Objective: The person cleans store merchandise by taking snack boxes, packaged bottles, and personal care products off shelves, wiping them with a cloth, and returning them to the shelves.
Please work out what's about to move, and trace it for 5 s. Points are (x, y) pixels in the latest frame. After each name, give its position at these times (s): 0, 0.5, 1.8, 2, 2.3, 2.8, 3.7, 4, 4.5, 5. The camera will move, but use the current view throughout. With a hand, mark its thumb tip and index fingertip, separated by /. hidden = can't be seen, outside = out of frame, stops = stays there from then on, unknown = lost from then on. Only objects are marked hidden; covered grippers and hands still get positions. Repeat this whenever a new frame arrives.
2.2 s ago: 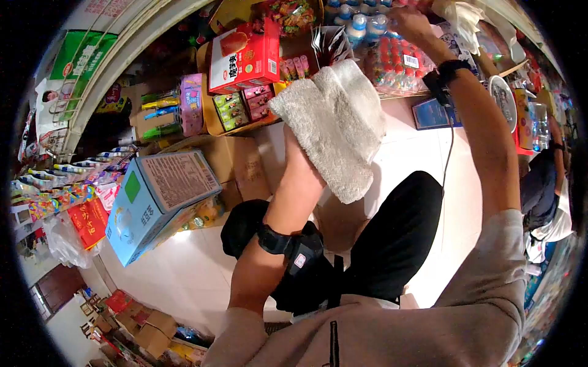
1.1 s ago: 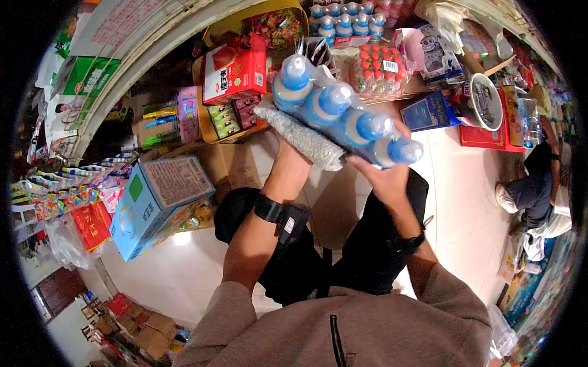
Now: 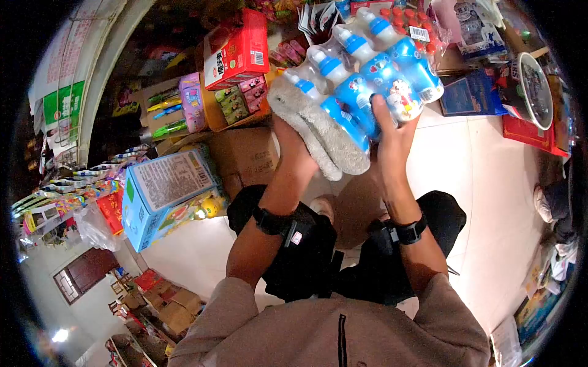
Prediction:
grey-white cleaning cloth: (317, 130) (314, 121) (309, 109) (300, 100) (328, 109) (311, 109) (304, 112) (279, 108) (303, 106) (306, 102)
four-pack of blue drink bottles: (372, 81) (380, 92) (390, 90) (392, 86) (394, 85) (386, 87) (373, 97) (364, 98) (366, 107) (364, 120)
left hand: (288, 88)/(318, 76) (285, 81)/(312, 80) (277, 71)/(305, 67) (303, 70)/(314, 64) (327, 82)/(322, 74) (299, 75)/(308, 77) (285, 79)/(303, 80) (270, 69)/(295, 67) (295, 69)/(303, 73) (295, 66)/(292, 65)
right hand: (376, 100)/(402, 86) (385, 97)/(409, 77) (398, 93)/(419, 77) (408, 83)/(425, 74) (398, 87)/(413, 74) (400, 86)/(410, 75) (388, 98)/(395, 81) (387, 100)/(391, 83) (377, 113)/(387, 82) (366, 132)/(377, 91)

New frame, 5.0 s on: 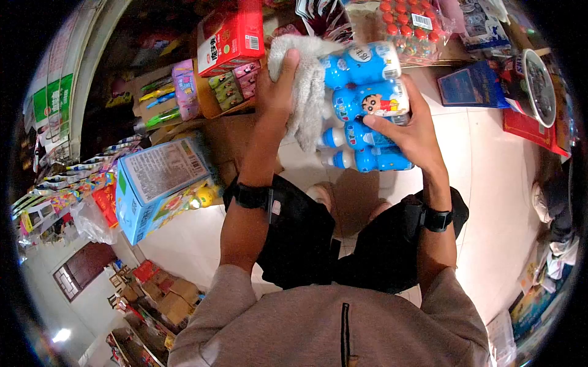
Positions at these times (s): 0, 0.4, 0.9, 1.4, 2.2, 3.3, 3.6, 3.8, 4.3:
grey-white cleaning cloth: (303, 87) (299, 94) (279, 77) (272, 75) (326, 110) (308, 100) (309, 93) (331, 89) (353, 115)
four-pack of blue drink bottles: (364, 106) (369, 106) (360, 110) (336, 111) (356, 94) (358, 72) (342, 53) (392, 62) (413, 135)
left hand: (291, 49)/(289, 49) (277, 50)/(299, 54) (293, 69)/(304, 66) (312, 135)/(317, 120) (333, 68)/(360, 69) (294, 57)/(313, 56) (292, 63)/(277, 50) (353, 101)/(318, 60) (355, 78)/(355, 72)
right hand: (366, 118)/(378, 76) (374, 123)/(384, 77) (382, 113)/(383, 77) (360, 104)/(370, 80) (365, 100)/(382, 61) (428, 76)/(419, 69) (426, 84)/(390, 81) (431, 83)/(391, 76) (439, 101)/(406, 87)

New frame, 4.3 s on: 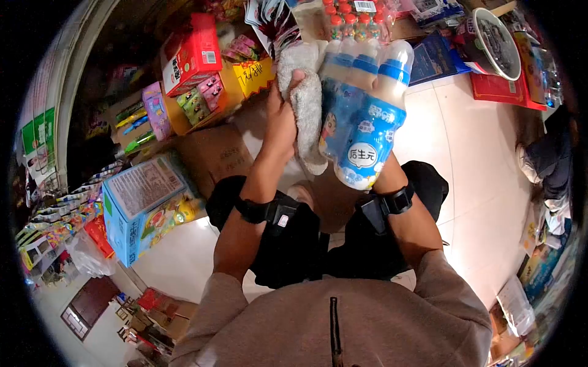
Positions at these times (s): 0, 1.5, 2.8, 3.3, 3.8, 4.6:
grey-white cleaning cloth: (305, 106) (313, 124) (308, 97) (240, 81) (221, 98) (218, 93)
four-pack of blue drink bottles: (363, 112) (367, 118) (403, 84) stops
left hand: (298, 71)/(302, 66) (302, 82)/(327, 87) (233, 105)/(254, 90) (213, 117)/(233, 101) (197, 126)/(215, 109) (207, 66)/(229, 52)
right hand: (385, 75)/(352, 69) (430, 64)/(374, 65) (414, 92)/(423, 77) (350, 12)/outside outside outside

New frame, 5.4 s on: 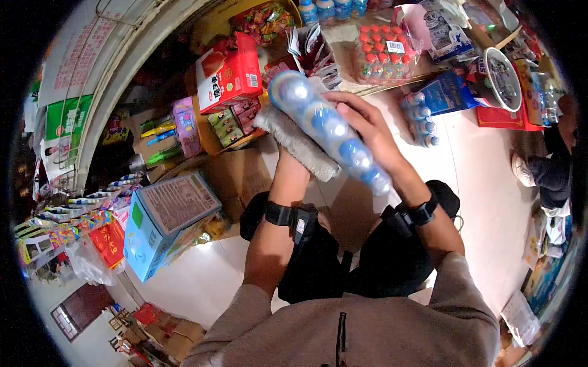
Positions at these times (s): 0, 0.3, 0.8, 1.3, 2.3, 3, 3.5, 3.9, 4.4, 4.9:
grey-white cleaning cloth: (296, 144) (303, 120) (287, 116) (274, 117) (289, 126) (307, 133) (321, 129) (312, 130) (335, 130) (321, 131)
four-pack of blue drink bottles: (329, 130) (337, 136) (331, 115) (352, 124) (348, 127) (356, 119) (367, 111) (362, 113) (381, 100) (370, 105)
left hand: (292, 91)/(312, 85) (278, 86)/(296, 76) (298, 95)/(313, 88) (289, 132)/(294, 122) (303, 73)/(321, 76) (295, 93)/(315, 94) (334, 100)/(325, 90) (304, 97)/(331, 99) (348, 116)/(340, 96) (305, 100)/(335, 94)
right hand: (339, 107)/(325, 101) (352, 113)/(331, 105) (355, 118)/(365, 101) (366, 126)/(385, 84) (365, 121)/(382, 86) (374, 114)/(386, 87) (378, 107)/(398, 83) (384, 105)/(391, 87) (399, 97)/(418, 78) (402, 100)/(396, 91)

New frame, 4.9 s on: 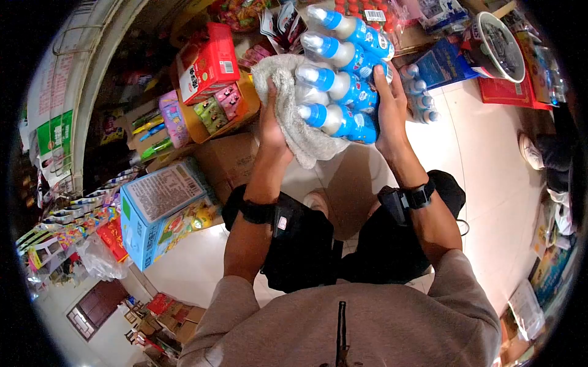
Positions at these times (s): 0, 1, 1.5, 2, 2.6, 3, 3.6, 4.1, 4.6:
grey-white cleaning cloth: (289, 110) (294, 119) (305, 120) (329, 124) (358, 192) (348, 164) (294, 93) (298, 94) (325, 106)
four-pack of blue drink bottles: (345, 78) (314, 96) (345, 99) (361, 103) (408, 115) (401, 100) (407, 102) stops
left hand: (266, 80)/(304, 70) (281, 88)/(317, 81) (282, 79)/(295, 79) (302, 83)/(335, 88) (389, 153)/(391, 175) (355, 115)/(369, 137) (259, 87)/(294, 75) (273, 78)/(308, 66) (277, 80)/(317, 69)
right hand: (379, 69)/(375, 61) (339, 90)/(343, 67) (357, 116)/(357, 77) (376, 111)/(376, 80) (407, 111)/(405, 92) (405, 101)/(405, 84) (400, 54)/(400, 51) (330, 93)/(332, 68) (354, 73)/(357, 77)

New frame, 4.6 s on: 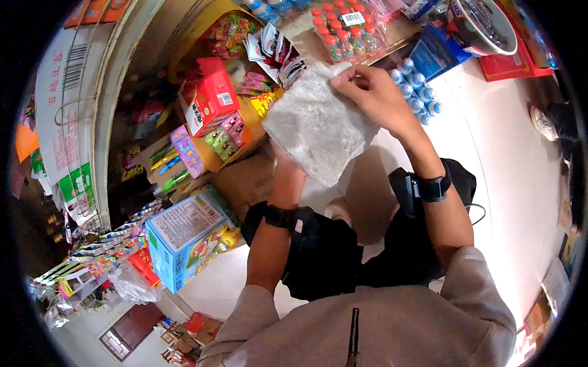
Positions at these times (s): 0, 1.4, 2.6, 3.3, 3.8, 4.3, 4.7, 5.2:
grey-white cleaning cloth: (320, 124) (322, 122) (324, 116) (340, 98) (323, 85) (347, 83) (349, 74) (349, 69)
four-pack of blue drink bottles: (276, 7) (276, 7) (276, 7) (276, 7) (276, 7) outside outside outside
right hand: (339, 87)/(345, 89) (341, 73)/(343, 71) (368, 92)/(357, 73) (363, 94)/(341, 89) (333, 82)/(318, 75) (358, 83)/(344, 63) (360, 76)/(348, 59) (368, 66)/(345, 67)

